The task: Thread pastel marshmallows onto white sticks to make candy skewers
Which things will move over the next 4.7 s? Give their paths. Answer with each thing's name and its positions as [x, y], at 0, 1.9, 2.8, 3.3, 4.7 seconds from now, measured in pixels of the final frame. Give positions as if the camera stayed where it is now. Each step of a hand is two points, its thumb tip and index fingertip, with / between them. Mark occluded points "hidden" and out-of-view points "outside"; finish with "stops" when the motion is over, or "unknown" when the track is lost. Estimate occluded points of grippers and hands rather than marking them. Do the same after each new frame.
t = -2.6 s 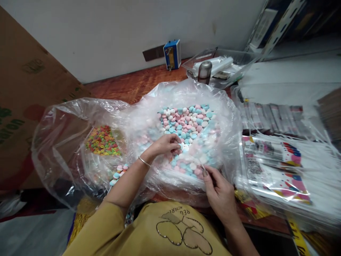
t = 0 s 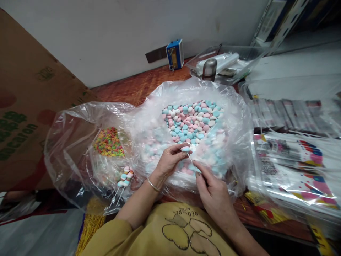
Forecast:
white skewer stick: [191, 161] [174, 169] [148, 176] [153, 173] [148, 177]
pink and blue marshmallow: [186, 149] [172, 164] [145, 172] [150, 169] [145, 172]
green gummy ring: hidden hidden [132, 163] [147, 164] [142, 167]
left hand: [188, 153]/[187, 146] [118, 148]/[118, 147] [131, 164]/[132, 162] [119, 152]/[122, 150] [124, 154]/[126, 153]
right hand: [199, 174]/[190, 162] [173, 175]/[176, 171] [148, 179]/[147, 178] [152, 178]/[153, 178] [149, 180]/[147, 180]

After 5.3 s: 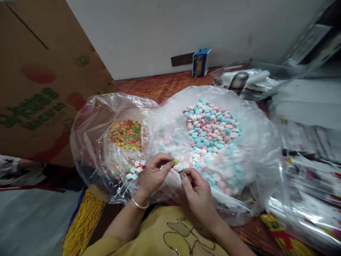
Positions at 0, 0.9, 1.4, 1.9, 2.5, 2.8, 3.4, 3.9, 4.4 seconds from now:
white skewer stick: [182, 173] [232, 175] [228, 174] [226, 173] [223, 172] [222, 171] [222, 171] [219, 168] [218, 170]
pink and blue marshmallow: [178, 168] [231, 168] [227, 167] [224, 167] [221, 165] [221, 165] [220, 164] [217, 162] [215, 163]
green gummy ring: hidden [231, 163] [226, 162] [224, 162] [221, 161] [220, 160] [219, 160] [215, 157] [213, 158]
yellow gummy ring: [176, 161] [231, 160] [226, 159] [224, 159] [221, 158] [220, 158] [219, 157] [215, 154] [213, 155]
left hand: [173, 162]/[172, 161] [199, 151]/[198, 151] [188, 145]/[187, 145] [189, 136]/[193, 135] [190, 139]/[189, 139] [194, 144]/[196, 140] [197, 147]/[204, 143] [213, 145]/[206, 139] [211, 145]/[205, 140]
right hand: [182, 174]/[178, 178] [232, 180]/[225, 175] [229, 178]/[222, 175] [226, 176]/[221, 176] [224, 175]/[218, 175] [224, 174]/[217, 175] [223, 173]/[217, 174] [220, 170]/[213, 171] [219, 172]/[212, 174]

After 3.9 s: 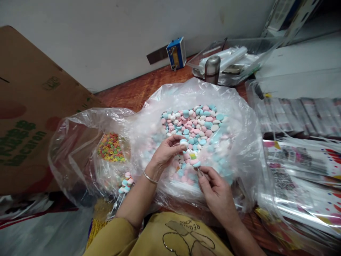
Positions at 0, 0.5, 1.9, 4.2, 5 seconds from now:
white skewer stick: [198, 170] [197, 172] [195, 168] [164, 181] [179, 190]
pink and blue marshmallow: [196, 164] [194, 165] [193, 161] [162, 175] [175, 183]
green gummy ring: [193, 158] [192, 160] [190, 156] [159, 170] [172, 177]
yellow gummy ring: [193, 155] [191, 157] [190, 153] [158, 167] [172, 175]
white and blue marshmallow: [184, 143] [183, 143] [188, 148] [155, 163] [169, 170]
yellow gummy ring: hidden hidden hidden [126, 152] [162, 165]
left hand: [187, 147]/[184, 140] [185, 148]/[183, 141] [189, 152]/[190, 146] [124, 153]/[126, 145] [165, 170]/[165, 162]
right hand: [198, 172]/[194, 174] [197, 175]/[193, 177] [193, 168]/[191, 170] [162, 189]/[164, 186] [177, 194]/[176, 194]

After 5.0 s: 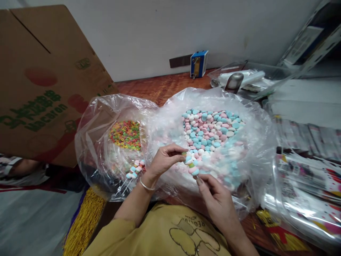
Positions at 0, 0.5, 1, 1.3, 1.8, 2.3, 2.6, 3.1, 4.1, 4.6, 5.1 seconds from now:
white skewer stick: [197, 178] [199, 176] [204, 171] [206, 173] [218, 167] [222, 168] [224, 167] [222, 167] [217, 173] [215, 175] [211, 174]
pink and blue marshmallow: [194, 171] [200, 168] [202, 163] [206, 166] [217, 160] [220, 161] [223, 161] [221, 160] [215, 166] [212, 168] [209, 167]
green gummy ring: [192, 166] [199, 163] [201, 159] [207, 157] [217, 156] [219, 157] [222, 156] [220, 156] [213, 161] [210, 163] [208, 162]
yellow gummy ring: [191, 164] [199, 162] [201, 156] [207, 155] [216, 154] [219, 155] [222, 155] [220, 155] [212, 159] [209, 161] [207, 160]
white and blue marshmallow: [189, 160] [199, 157] [201, 153] [206, 156] [215, 150] [218, 151] [221, 151] [219, 151] [211, 154] [208, 156] [206, 155]
yellow gummy ring: [184, 154] [199, 152] [205, 149] [209, 148] [214, 145] [217, 147] [219, 146] [217, 146] [208, 149] [205, 151] [204, 150]
pastel layered marshmallow: hidden hidden hidden hidden hidden [205, 129] hidden hidden [202, 142] [203, 144] [207, 148]
left hand: [187, 159]/[187, 152] [200, 149]/[202, 149] [203, 141]/[205, 148] [206, 144]/[208, 154] [199, 134]/[202, 133] [204, 132]/[204, 131] [203, 131]/[204, 128] [202, 131]/[210, 130] [206, 146]/[205, 139] [208, 149]/[207, 140] [206, 152]/[211, 145]
right hand: [197, 180]/[193, 182] [202, 177]/[197, 174] [207, 177]/[202, 172] [207, 174]/[203, 176] [221, 169]/[215, 171] [225, 171]/[219, 171] [227, 170]/[220, 171] [227, 171]/[221, 170] [219, 178]/[213, 176] [216, 179]/[211, 180] unknown

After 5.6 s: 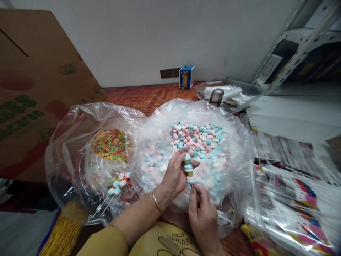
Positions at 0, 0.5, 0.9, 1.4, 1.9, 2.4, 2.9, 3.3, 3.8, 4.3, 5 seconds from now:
white skewer stick: [192, 187] [191, 191] [187, 190] [188, 194] [173, 197] [150, 207] [105, 189] [106, 195] [107, 201] stops
pink and blue marshmallow: [191, 180] [190, 185] [183, 183] [188, 186] [172, 189] [147, 200] hidden hidden hidden hidden hidden
green gummy ring: [190, 175] hidden hidden hidden [171, 183] [146, 194] hidden hidden hidden hidden hidden
yellow gummy ring: [190, 173] hidden hidden hidden [171, 181] [145, 192] hidden hidden hidden hidden hidden
white and blue marshmallow: [189, 168] [190, 174] [182, 171] [187, 175] [170, 176] [143, 188] hidden hidden hidden hidden hidden
yellow gummy ring: [188, 163] hidden hidden hidden [169, 170] [141, 184] hidden hidden hidden hidden hidden
pastel layered marshmallow: [187, 157] [189, 162] [179, 159] [180, 163] [168, 164] [140, 177] [110, 169] hidden hidden hidden hidden
white skewer stick: hidden hidden hidden hidden hidden hidden hidden hidden hidden [186, 201] [188, 194]
left hand: [189, 152]/[189, 150] [190, 158]/[193, 162] [182, 155]/[184, 159] [184, 160]/[186, 165] [156, 166]/[170, 157] [128, 180]/[138, 174] [119, 169]/[118, 166] [122, 165]/[120, 162] [183, 210]/[186, 211] [181, 193]/[182, 193] [183, 191]/[185, 190]
right hand: [193, 192]/[190, 186] [190, 194]/[188, 190] [187, 196]/[184, 189] [188, 198]/[185, 193] [173, 200]/[172, 198] [152, 212]/[152, 216] [155, 213]/[152, 204] [215, 219]/[209, 212] [203, 203]/[200, 199] [199, 207]/[190, 200] [196, 198]/[192, 195]

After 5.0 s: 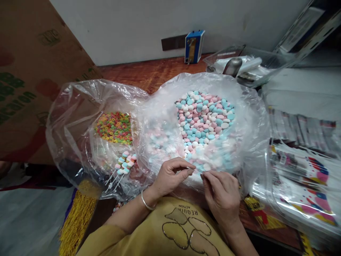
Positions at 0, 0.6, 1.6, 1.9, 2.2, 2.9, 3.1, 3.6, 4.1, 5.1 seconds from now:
white skewer stick: [198, 173] [226, 175] [218, 165] [216, 165] [214, 165] [202, 160] [202, 160] [201, 157] [199, 159] [177, 162]
blue and white marshmallow: hidden hidden hidden hidden hidden [194, 139] [195, 140] [199, 143] [197, 151] [174, 157]
left hand: [194, 170]/[196, 169] [185, 132]/[188, 128] [199, 142]/[195, 142] [194, 146]/[193, 146] [188, 149]/[197, 149] [198, 142]/[193, 136] [197, 143]/[194, 137] [203, 147]/[200, 142] [198, 156]/[201, 150] [119, 130]/[121, 130]
right hand: [206, 176]/[202, 174] [222, 176]/[226, 172] [219, 171]/[221, 167] [218, 170]/[219, 166] [216, 169]/[217, 165] [206, 169]/[200, 158] [207, 169]/[200, 158] [205, 167]/[200, 157] [197, 161]/[196, 158] [174, 163]/[177, 165]

